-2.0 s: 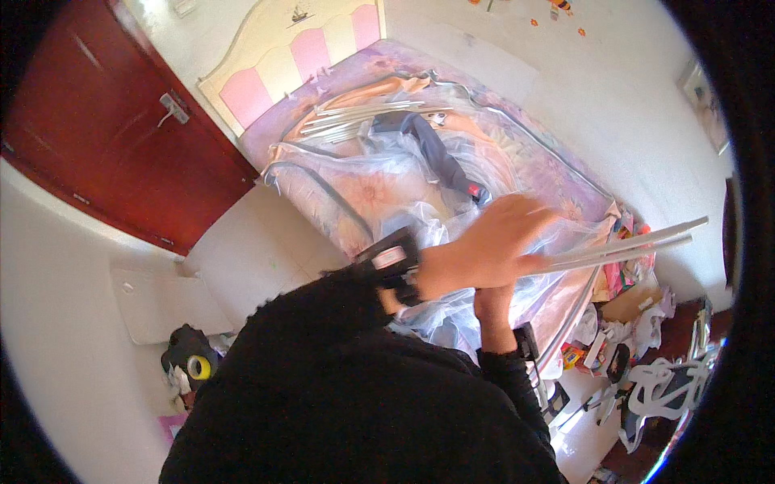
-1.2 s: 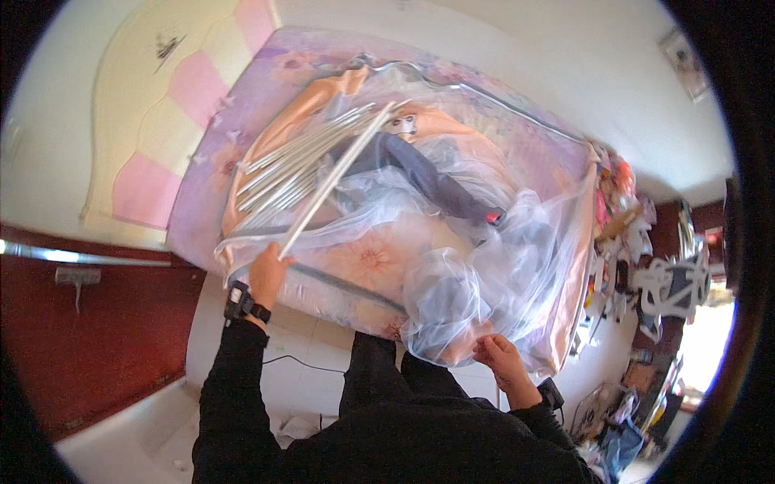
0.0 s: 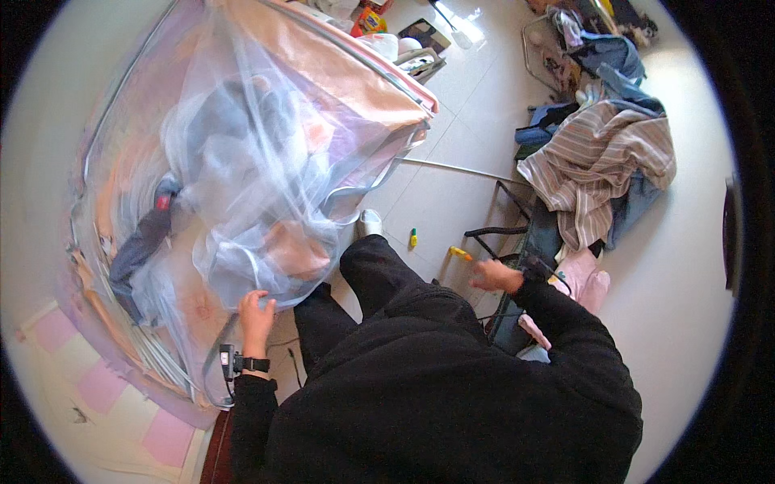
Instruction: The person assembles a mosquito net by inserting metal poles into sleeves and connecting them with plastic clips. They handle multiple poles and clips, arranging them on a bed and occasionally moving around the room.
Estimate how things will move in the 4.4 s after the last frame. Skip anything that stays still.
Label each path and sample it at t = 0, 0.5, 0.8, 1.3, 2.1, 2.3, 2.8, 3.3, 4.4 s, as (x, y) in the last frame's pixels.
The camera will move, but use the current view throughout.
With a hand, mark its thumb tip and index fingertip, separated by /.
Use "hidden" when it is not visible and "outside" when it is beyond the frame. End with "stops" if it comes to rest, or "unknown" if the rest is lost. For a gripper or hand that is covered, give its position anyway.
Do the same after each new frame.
mosquito net with peach trim: (242, 181) (242, 181) (242, 181) (242, 181) (242, 181) (233, 162) (236, 151) (238, 144) (251, 149)
long white pole: hidden (320, 34) (320, 34) (320, 34) (320, 34) (322, 33) (320, 20) (301, 19) (305, 23)
left hand: (275, 303)/(266, 295) (347, 213)/(341, 209) (389, 204)/(384, 198) (362, 209)/(357, 208) (417, 167)/(412, 170) (425, 168)/(417, 171) (399, 125)/(384, 127) (403, 107)/(402, 109) (414, 109)/(411, 115)
right hand: (471, 286)/(477, 277) (479, 343)/(479, 348) (463, 218)/(463, 221) (429, 140)/(427, 139) (436, 154)/(440, 154) (416, 120)/(421, 116) (425, 136)/(431, 151) (418, 147)/(422, 157) (419, 106)/(414, 123)

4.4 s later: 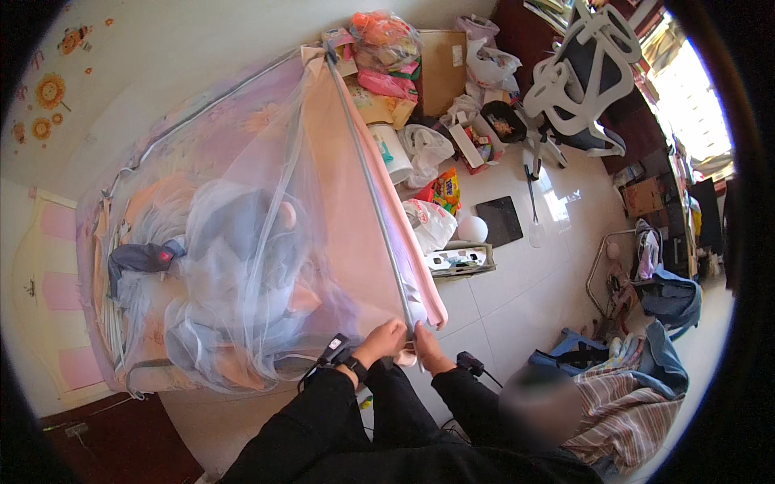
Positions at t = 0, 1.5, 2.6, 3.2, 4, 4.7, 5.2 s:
mosquito net with peach trim: (266, 254) (275, 258) (275, 250) (275, 250) (275, 250) (275, 250) (307, 179)
long white pole: (366, 169) (355, 158) (369, 148) stops
left hand: (404, 327)/(402, 328) (279, 311)/(277, 309) (256, 373)/(262, 364) (193, 355)/(196, 348) (214, 148)/(210, 147) (277, 126)/(239, 140) (277, 125)/(238, 136)
right hand: (420, 320)/(406, 331) (430, 332)/(437, 351) (441, 355)/(444, 356) (425, 343)/(431, 341) (315, 134)/(326, 115) (315, 132)/(322, 121) (333, 69)/(336, 71)

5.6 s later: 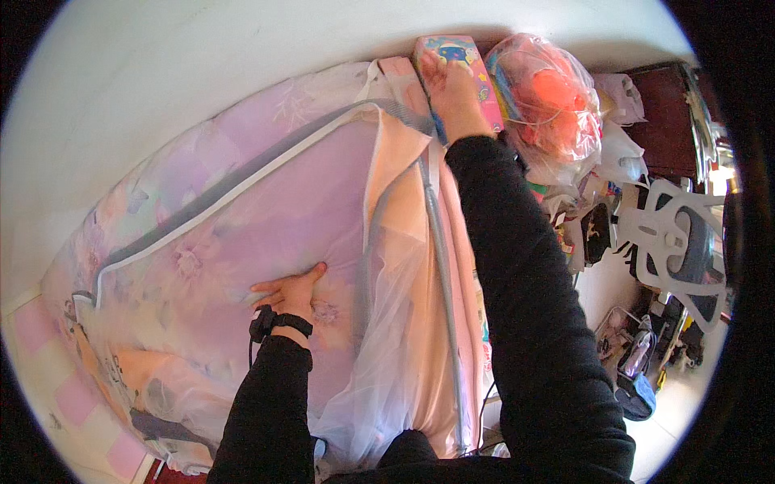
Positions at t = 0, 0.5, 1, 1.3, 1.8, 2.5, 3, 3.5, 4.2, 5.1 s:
mosquito net with peach trim: (369, 327) (379, 325) (372, 320) (358, 316) (345, 339) (273, 356) (249, 418) (250, 483) outside outside
long white pole: (442, 260) (442, 260) (442, 260) (370, 252) (341, 262) (257, 331) (228, 384) (245, 374) (233, 471) outside
white plastic corner connector: (374, 73) (374, 73) (374, 73) (309, 105) (274, 124) (115, 228) (53, 374) (92, 410) outside hidden
left hand: (322, 266)/(251, 293) (322, 268)/(250, 293) (324, 266)/(252, 293) (324, 276)/(259, 288) (299, 266)/(268, 285) (288, 303)/(267, 293) outside outside outside unknown
right hand: (427, 61)/(422, 62) (418, 96)/(427, 98) (455, 36)/(451, 40) (353, 361)/(347, 361) (386, 338)/(402, 315) (393, 434)/(389, 417) (385, 478)/(374, 467) (378, 480)/(376, 466) outside outside

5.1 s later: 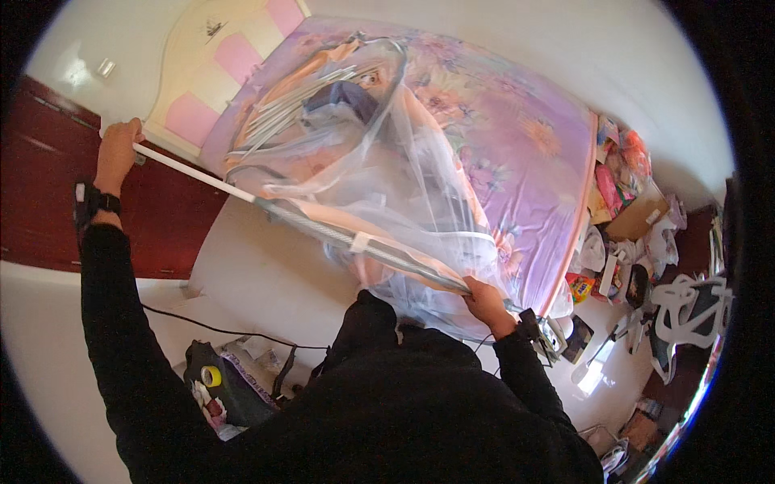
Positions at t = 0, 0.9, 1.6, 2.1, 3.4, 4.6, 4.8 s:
mosquito net with peach trim: (381, 200) (328, 175) (382, 185) (355, 161) (201, 90) stops
long white pole: (297, 218) (296, 206) (200, 178) (183, 195) (220, 100) (245, 81) (217, 65)
short white pole: hidden hidden (345, 152) (269, 93) outside outside (248, 40)
white plastic corner connector: (131, 145) hidden (65, 179) hidden (144, 171) (130, 176) (130, 158)
left hand: (140, 138)/(138, 134) (215, 175)/(211, 171) (179, 182)/(170, 183) (182, 199)/(177, 204) (193, 157)/(189, 165) (176, 140)/(180, 148) (195, 94)/(197, 97)
right hand: (462, 290)/(461, 283) (424, 266)/(424, 262) (560, 285)/(560, 287) (492, 246)/(513, 229) outside outside (243, 39)/(236, 48)

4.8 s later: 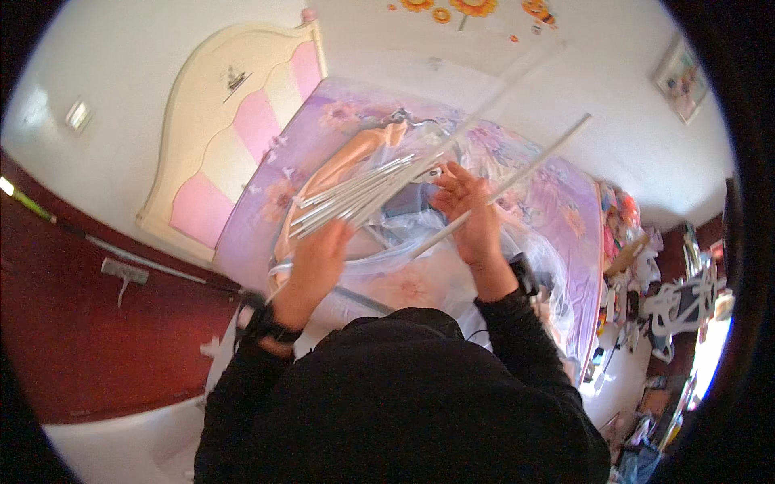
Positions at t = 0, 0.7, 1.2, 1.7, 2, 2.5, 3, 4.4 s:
long white pole: (394, 188) (429, 223) (467, 210) (450, 221) (451, 218) (497, 147) (481, 213) (354, 230)
short white pole: (503, 188) (573, 192) (589, 184) (591, 188) (592, 195) (479, 193) (483, 232) (365, 207)
white plastic corner connector: (214, 350) (206, 279) (244, 293) (233, 282) (240, 295) (290, 264) hidden (299, 202)
left hand: (349, 233)/(344, 236) (318, 260)/(300, 263) (319, 258)/(310, 255) (324, 258)/(320, 260) (323, 263)/(319, 263) (407, 233)/(420, 184) (374, 284)/(367, 270) (295, 207)/(293, 198)
right hand: (482, 174)/(456, 180) (591, 172)/(574, 183) (610, 163)/(591, 177) (612, 170)/(593, 182) (614, 174)/(595, 187) (445, 206)/(425, 206) (500, 196)/(478, 205) (348, 225)/(350, 229)

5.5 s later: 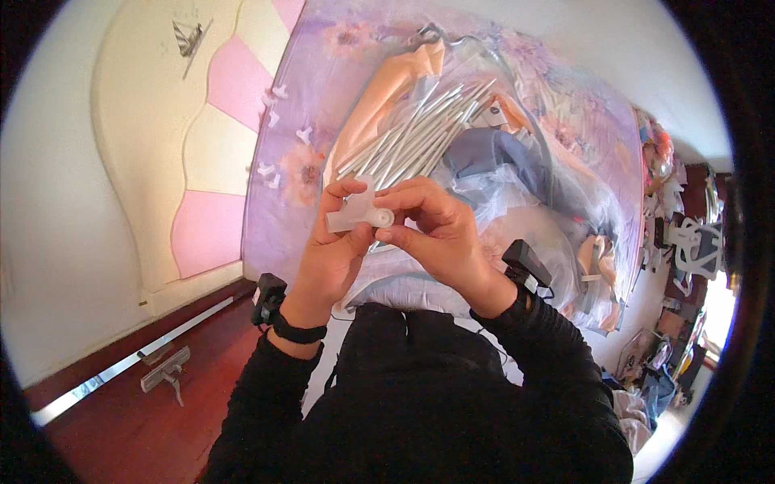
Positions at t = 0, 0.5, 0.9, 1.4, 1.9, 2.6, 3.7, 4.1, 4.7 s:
white plastic corner connector: (360, 211) (454, 346) (506, 356) (511, 353) (504, 347) (497, 344) (519, 353) (519, 349) (517, 343)
left hand: (367, 225)/(357, 187) (471, 352)/(461, 296) (510, 363)/(550, 347) (512, 350)/(536, 330) (517, 353)/(526, 323) (511, 351)/(518, 322) (520, 372)/(529, 302) (521, 372)/(526, 313) (521, 368)/(524, 306)
right hand: (379, 236)/(380, 207) (476, 363)/(518, 354) (519, 347)/(530, 325) (538, 349)/(542, 331) (530, 342)/(532, 324) (521, 341)/(524, 325) (521, 366)/(553, 356) (520, 361)/(547, 355) (521, 351)/(543, 344)

